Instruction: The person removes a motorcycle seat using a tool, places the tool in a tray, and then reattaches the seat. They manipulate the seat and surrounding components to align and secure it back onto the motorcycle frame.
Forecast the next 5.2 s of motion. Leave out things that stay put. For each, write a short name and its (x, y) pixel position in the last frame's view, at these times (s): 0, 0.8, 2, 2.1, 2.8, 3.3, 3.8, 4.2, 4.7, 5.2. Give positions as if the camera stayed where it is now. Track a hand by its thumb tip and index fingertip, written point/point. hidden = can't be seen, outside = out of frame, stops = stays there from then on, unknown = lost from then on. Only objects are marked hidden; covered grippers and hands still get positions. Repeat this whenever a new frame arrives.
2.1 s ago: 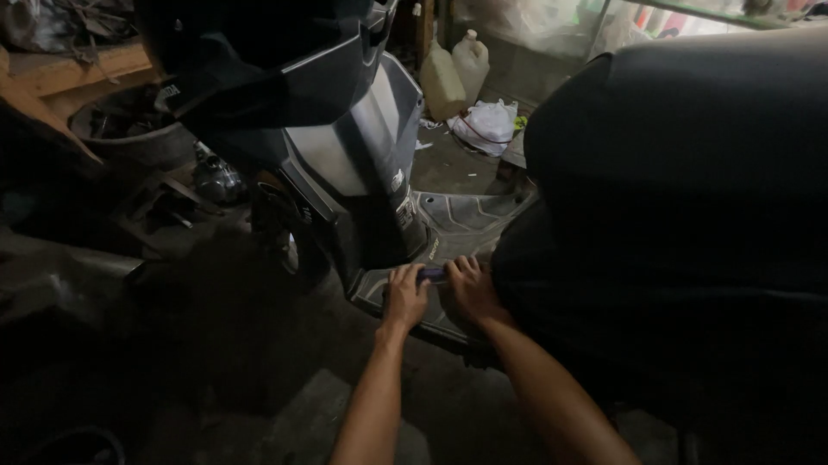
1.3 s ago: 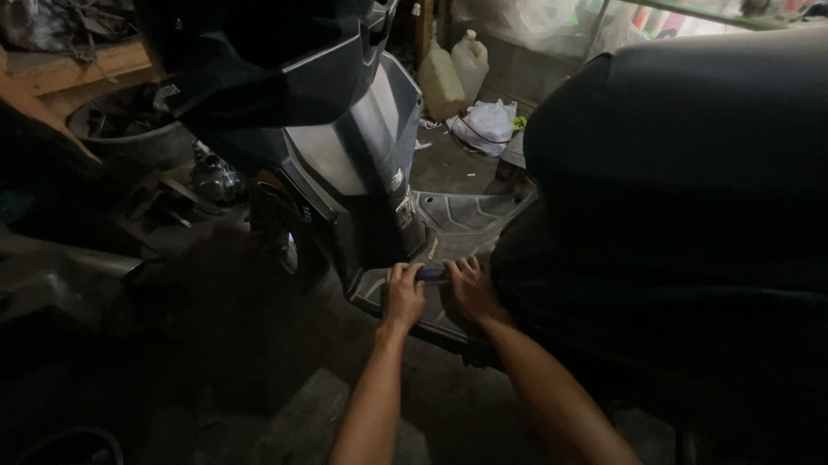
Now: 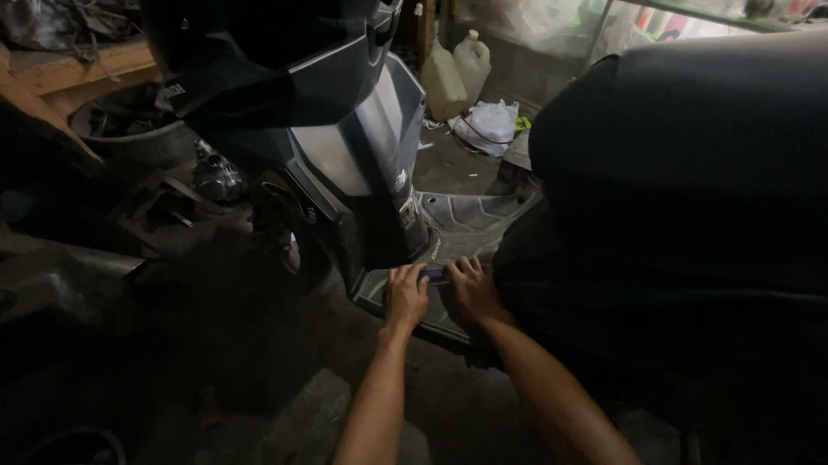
purple-handled screwdriver: (439, 274) (470, 241) (480, 270) (477, 267) (489, 246) (490, 238) (490, 236) (489, 234) (486, 235) (489, 273)
left hand: (426, 279)/(427, 266) (475, 292)/(468, 277) (482, 292)/(474, 279) (480, 293)/(471, 270) (490, 277)/(481, 249) (491, 274)/(485, 250) (478, 248)/(486, 255) (483, 250)/(496, 252) (491, 258)/(494, 252) (476, 273)/(478, 247)
right hand: (446, 274)/(448, 272) (483, 238)/(485, 252) (483, 287)/(487, 283) (478, 286)/(483, 281) (490, 264)/(496, 257) (492, 255)/(494, 250) (488, 252)/(493, 245) (487, 250)/(492, 245) (486, 251)/(494, 246) (489, 296)/(504, 282)

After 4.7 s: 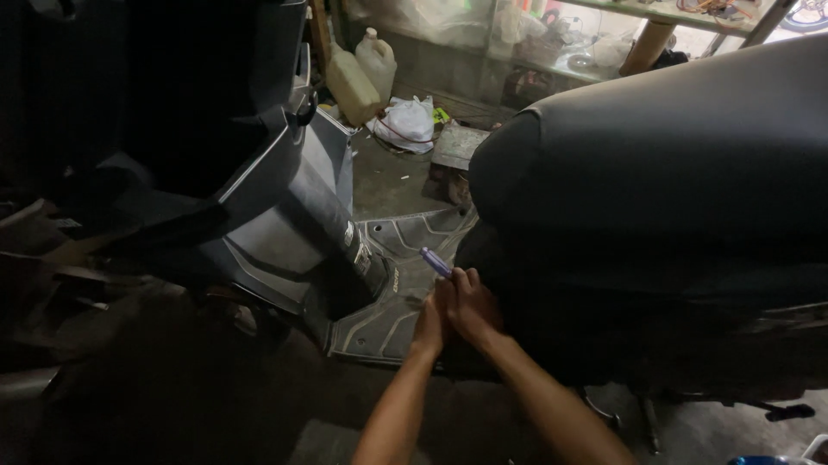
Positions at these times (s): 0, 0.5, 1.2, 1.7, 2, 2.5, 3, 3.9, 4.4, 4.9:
purple-handled screwdriver: (440, 266) (452, 303) (434, 358) (426, 347) (425, 347) (421, 349) stops
left hand: (450, 288)/(450, 277) (435, 296)/(430, 267) (445, 296)/(436, 271) (442, 292)/(437, 281) (441, 294)/(438, 280) (437, 287)/(434, 279) (438, 295)/(432, 279) (433, 294)/(428, 280) stops
right hand: (444, 284)/(451, 275) (459, 329)/(468, 308) (446, 372)/(448, 348) (429, 358)/(436, 344) (429, 358)/(431, 346) (429, 362)/(435, 350) (428, 362)/(425, 338) (424, 362)/(430, 345) (423, 363)/(427, 343) (422, 359)/(423, 339)

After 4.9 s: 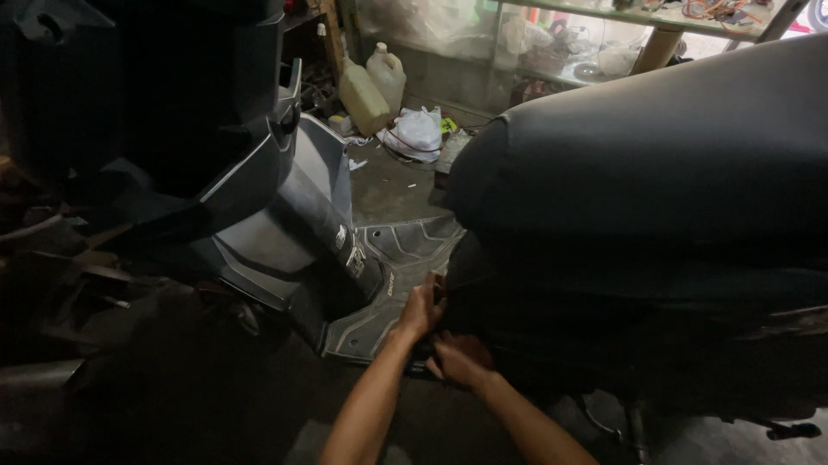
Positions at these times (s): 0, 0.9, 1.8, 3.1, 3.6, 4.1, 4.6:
left hand: (441, 302)/(442, 284) (440, 291)/(436, 283) (432, 294)/(434, 280) (425, 286)/(420, 280) stops
right hand: (430, 360)/(432, 340) (429, 360)/(428, 334) (416, 357)/(415, 334) (411, 333)/(403, 321) (406, 334)/(400, 324) (425, 334)/(409, 323) (418, 338)/(398, 320)

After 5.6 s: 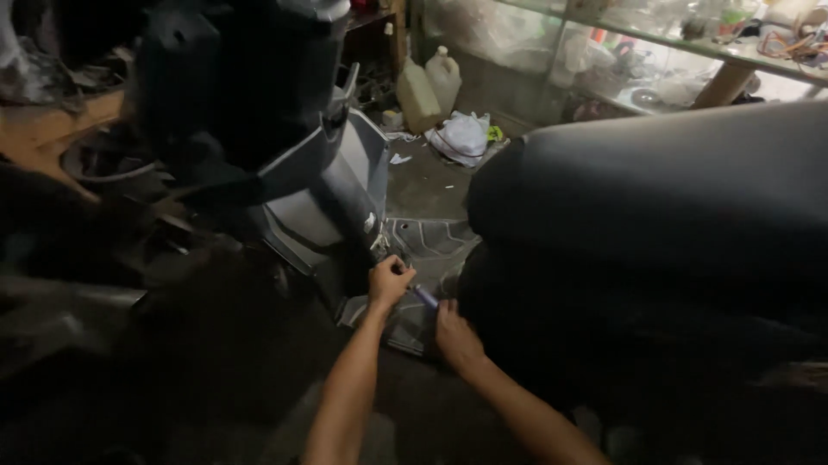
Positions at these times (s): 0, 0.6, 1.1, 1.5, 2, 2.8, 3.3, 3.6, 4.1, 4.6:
purple-handled screwdriver: (428, 300) (476, 244) (666, 228) (762, 239) (792, 255) outside (729, 4) outside (596, 101) (512, 109)
black motorcycle seat: (662, 204) (662, 204) (662, 204) (662, 204) (781, 169) outside outside outside outside outside
left hand: (410, 269)/(404, 272) (436, 245)/(433, 246) (524, 233)/(522, 231) (623, 213)/(616, 212) (602, 232)/(597, 234) (620, 214)/(613, 213) (578, 151)/(597, 126) (545, 121)/(575, 87) (411, 128)/(426, 88) (336, 122)/(348, 84)
right hand: (454, 323)/(448, 306) (497, 256)/(495, 231) (677, 246)/(688, 206) (787, 250)/(793, 239) (795, 267)/(827, 244) outside outside outside (615, 121)/(601, 54) (532, 125)/(515, 47)

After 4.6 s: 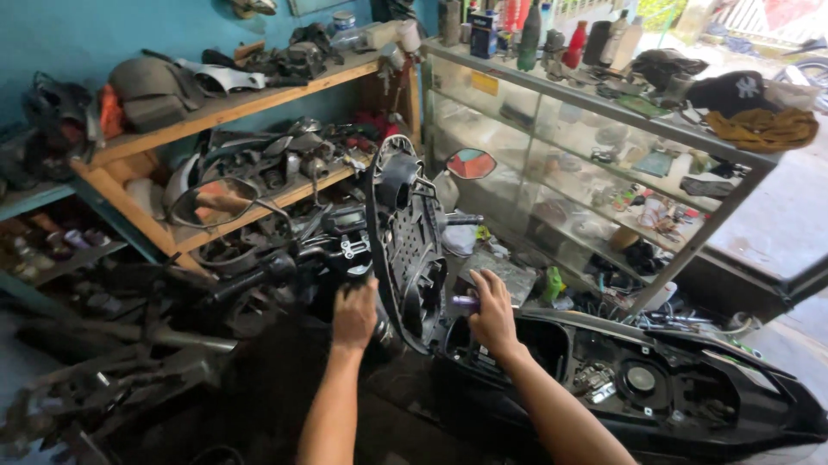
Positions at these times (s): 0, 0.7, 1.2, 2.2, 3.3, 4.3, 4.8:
purple-handled screwdriver: (467, 302) (357, 313) (371, 311) (474, 318) (582, 403) (578, 415) (691, 461)
motorcycle handlebar with mirrors: (352, 247) (370, 240) (363, 243) (356, 271) (356, 271) (356, 271) hidden
left hand: (367, 295)/(376, 275) (278, 287)/(266, 287) (299, 314)/(285, 312) (367, 352)/(359, 357) (525, 406)/(522, 390) (518, 433)/(511, 397) outside/(629, 433)
right hand: (480, 311)/(470, 269) (376, 298)/(358, 269) (387, 298)/(374, 273) (485, 331)/(477, 287) (595, 419)/(597, 380) (586, 433)/(591, 421) outside/(709, 452)

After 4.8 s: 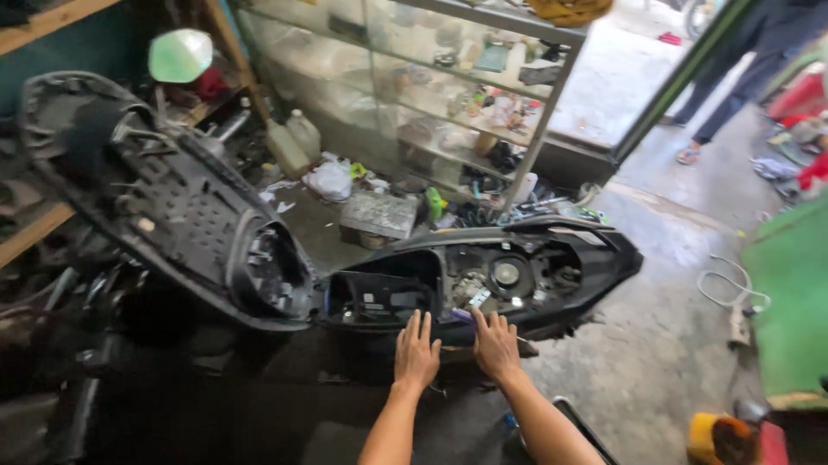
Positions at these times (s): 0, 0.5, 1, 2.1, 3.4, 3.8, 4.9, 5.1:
purple-handled screwdriver: (466, 316) (552, 348) (565, 354) (620, 442) (585, 463) (579, 456) (581, 448) (582, 442)
left hand: (438, 342)/(426, 313) (515, 362)/(511, 331) (527, 377)/(526, 348) (578, 426)/(600, 400) (558, 453)/(579, 434) (562, 453)/(583, 442) (571, 420)/(578, 406) (568, 421)/(576, 404)
right hand: (476, 333)/(476, 305) (561, 360)/(563, 339) (572, 364)/(574, 345) (618, 456)/(636, 449) outside outside/(584, 459) (594, 446)/(611, 443) (589, 442)/(607, 438)

